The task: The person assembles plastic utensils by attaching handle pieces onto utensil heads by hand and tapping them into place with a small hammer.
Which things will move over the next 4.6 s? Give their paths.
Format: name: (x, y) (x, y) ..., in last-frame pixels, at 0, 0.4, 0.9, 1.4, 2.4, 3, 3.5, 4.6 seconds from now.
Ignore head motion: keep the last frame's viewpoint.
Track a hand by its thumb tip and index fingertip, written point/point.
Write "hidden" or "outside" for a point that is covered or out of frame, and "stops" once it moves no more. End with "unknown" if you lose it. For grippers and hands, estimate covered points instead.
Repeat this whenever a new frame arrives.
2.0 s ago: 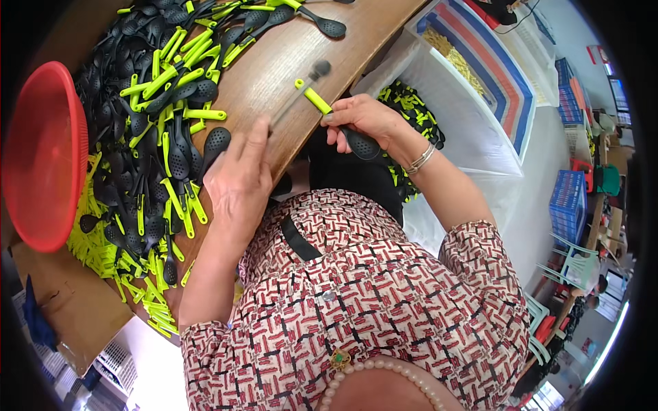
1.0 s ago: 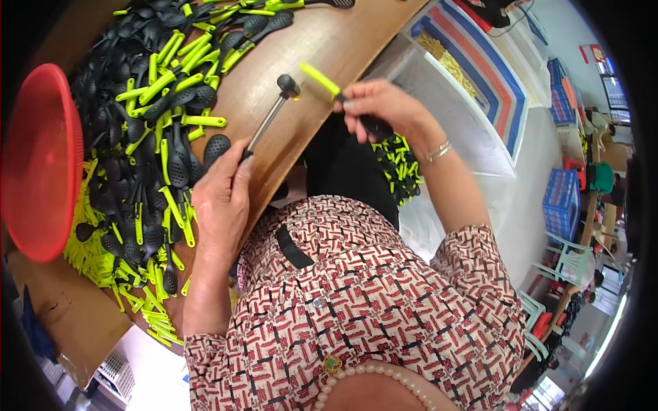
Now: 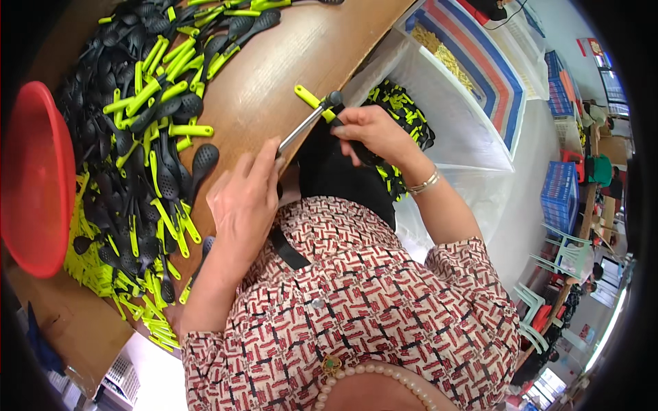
small metal hammer: (299, 129) (267, 127) (245, 123) (284, 137) (185, 135) (257, 129) (179, 161) (300, 129)
black spoon with green handle: (297, 3) (297, 3) (355, 58) (338, 137) hidden hidden hidden hidden
black slotted spoon with green handle: hidden hidden (265, 69) (265, 69) (265, 69) (326, 127) hidden hidden
left hand: (275, 163)/(274, 141) (248, 163)/(244, 141) (234, 171)/(227, 155) (266, 173)/(263, 152) (191, 183)/(180, 163) (239, 169)/(233, 152) (184, 208)/(172, 190) (271, 161)/(274, 138)
right hand: (340, 132)/(346, 141) (365, 37)/(365, 32) (365, 69)/(360, 62) (335, 139)/(333, 147) (327, 90)/(330, 72) (323, 125)/(321, 132) (257, 41)/(252, 37) (327, 114)/(327, 129)

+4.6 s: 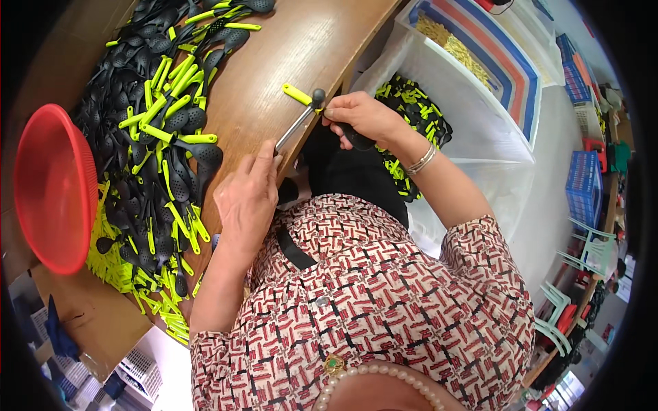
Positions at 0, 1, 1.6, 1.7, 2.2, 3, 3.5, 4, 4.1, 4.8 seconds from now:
small metal hammer: (293, 128) (249, 138) (278, 116) (268, 125) (282, 149) (279, 149) (288, 142) (265, 123) (246, 119) (262, 146)
black spoon with green handle: hidden (356, 110) (332, 113) (347, 117) hidden hidden hidden hidden hidden hidden
black spoon with green handle: hidden hidden hidden hidden outside (317, 14) (324, 124) (323, 126) (331, 124) hidden
left hand: (268, 162)/(268, 139) (237, 173)/(231, 155) (263, 160)/(258, 137) (251, 166)/(246, 146) (269, 181)/(260, 159) (261, 180)/(258, 159) (265, 181)/(265, 155) (245, 160)/(244, 133) (233, 160)/(228, 136) (248, 184)/(240, 160)
right hand: (322, 112)/(325, 127) (356, 107)/(353, 120) (332, 111)/(334, 126) (352, 116)/(352, 128) (268, 11)/outside (333, 44)/(326, 40) (340, 140)/(328, 150) (342, 142)/(330, 151) (354, 137)/(343, 148) (255, 25)/(269, 19)

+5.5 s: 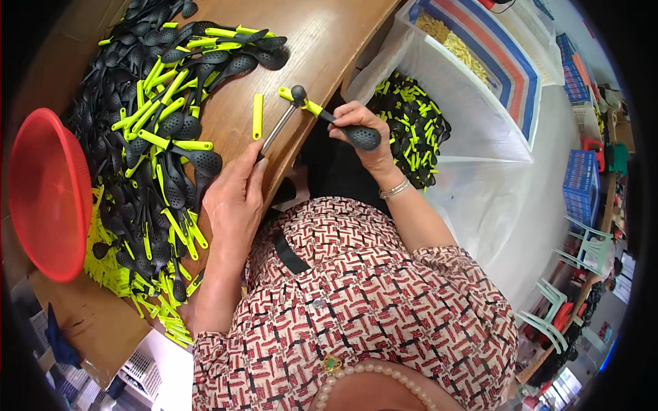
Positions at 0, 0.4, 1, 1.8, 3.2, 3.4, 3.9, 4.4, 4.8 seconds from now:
small metal hammer: (277, 128) (257, 126) (228, 125) (248, 131) (228, 109) (212, 123) (224, 131) (287, 123) (262, 120)
black perforated spoon with green handle: (329, 117) (324, 122) (372, 90) hidden hidden hidden hidden hidden hidden
black spoon with green handle: hidden hidden hidden (300, 25) (374, 108) hidden hidden hidden hidden
black perforated spoon with green handle: hidden hidden hidden (239, 35) (239, 35) (239, 35) (259, 3) (324, 119) (323, 118)
left hand: (257, 166)/(255, 142) (243, 168)/(241, 143) (221, 167)/(214, 146) (237, 173)/(231, 149) (223, 155)/(214, 132) (211, 166)/(203, 147) (219, 173)/(212, 154) (261, 164)/(261, 138) (248, 162)/(244, 137)
right hand: (331, 134)/(337, 124) (336, 138)/(330, 130) (399, 52)/(383, 32) (293, 12)/(310, 16) (374, 111)/(384, 113) (345, 50)/(350, 45) outside (324, 116)/(326, 126) (325, 116)/(325, 125)

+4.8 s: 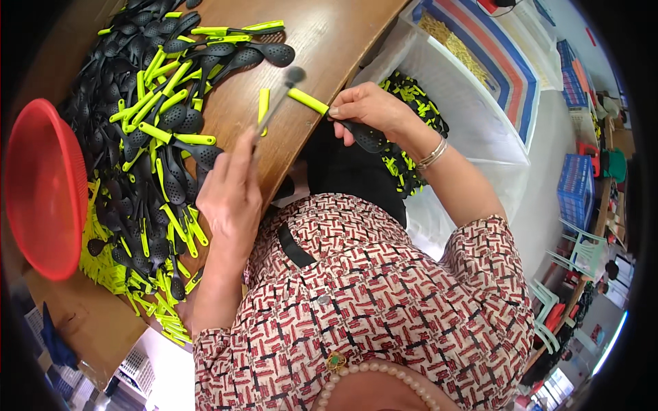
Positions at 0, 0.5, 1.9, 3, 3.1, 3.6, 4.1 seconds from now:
small metal hammer: (270, 113) (236, 129) (251, 130) (203, 122) (212, 122) (210, 125) (275, 121)
black spoon with green handle: hidden hidden (249, 44) (249, 44) (249, 44) (269, 35) (334, 128)
green handle piece: (263, 110) (263, 110) (263, 110) (263, 110) (260, 114) (216, 138) (216, 138)
left hand: (254, 157)/(252, 131) (232, 170)/(224, 147) (240, 168)/(234, 149) (206, 165)/(196, 144) (209, 169)/(200, 147) (212, 170)/(201, 149) (256, 169)/(260, 139)
right hand: (332, 112)/(332, 121) (303, 17)/(306, 13) (377, 33)/(381, 38) (350, 83)/(352, 76) (283, 115)/(284, 112) (296, 47)/(300, 38) (360, 140)/(345, 131)

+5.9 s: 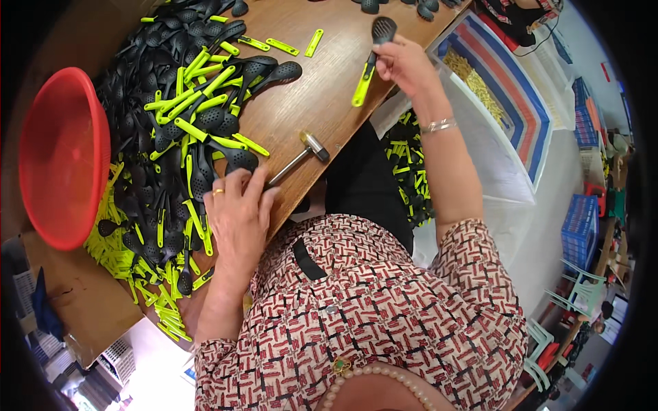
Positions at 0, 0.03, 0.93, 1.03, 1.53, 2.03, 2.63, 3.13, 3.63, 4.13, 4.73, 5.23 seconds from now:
black slotted spoon with half green handle: (371, 62) (371, 67) (355, 83) (344, 91) (335, 110) (324, 112) (325, 116) (337, 130) (312, 120) (313, 127) (325, 132) (341, 125)
green handle piece: (314, 42) (314, 42) (329, 74) (327, 78) (316, 107) (304, 101) (305, 99) (320, 134) (283, 129) (279, 140) (292, 146) (302, 135)
left hand: (267, 189)/(265, 166) (269, 178)/(267, 155) (316, 83)/(312, 71) (313, 94)/(312, 84) (300, 117)/(311, 102) (298, 100)/(295, 95) (302, 103)/(292, 91) (319, 136)/(318, 135) (279, 131)/(276, 119) (280, 146)/(275, 123) (290, 151)/(285, 131) (296, 144)/(280, 124)
right hand: (374, 45)/(377, 47) (375, 49)/(378, 51) (352, 93)/(354, 84) (347, 96)/(348, 89) (336, 117)/(326, 111) (324, 119)/(314, 108) (320, 119)/(314, 119) (348, 129)/(343, 124) (326, 117)/(323, 114) (333, 135)/(321, 116) (345, 138)/(332, 117) (341, 132)/(338, 113)

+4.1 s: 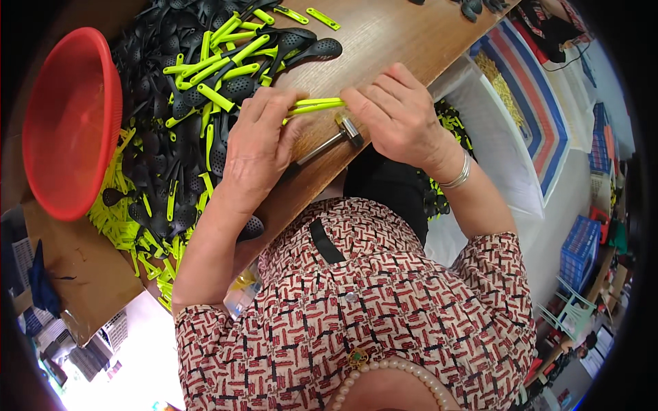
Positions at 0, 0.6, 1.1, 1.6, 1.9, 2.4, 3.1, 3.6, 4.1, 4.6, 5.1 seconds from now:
black slotted spoon with half green handle: (344, 102) (357, 109) (372, 103) (357, 112) (357, 107) (352, 111) (351, 122) (355, 125) (358, 141) (352, 145) (352, 150)
green handle piece: (314, 107) (325, 116) (334, 108) (324, 117) (326, 116) (331, 118) (328, 115) (331, 121) (334, 139) (327, 148) (329, 153)
left hand: (303, 120)/(300, 95) (314, 126)/(311, 103) (322, 119)/(306, 96) (312, 116)/(317, 110) (309, 115)/(315, 107) (310, 118)/(312, 112) (311, 101)/(310, 106) (315, 114)/(307, 111) (315, 146)/(319, 125) (313, 153)/(314, 131) (321, 161)/(319, 141)
right hand: (361, 114)/(351, 93) (373, 119)/(363, 94) (369, 112)/(369, 91) (361, 116)/(357, 107) (365, 108)/(355, 106) (360, 109)/(343, 110) (354, 125)/(335, 118) (352, 132)/(345, 120) (369, 151)/(360, 135) (367, 159)/(360, 134) (367, 163)/(361, 139)

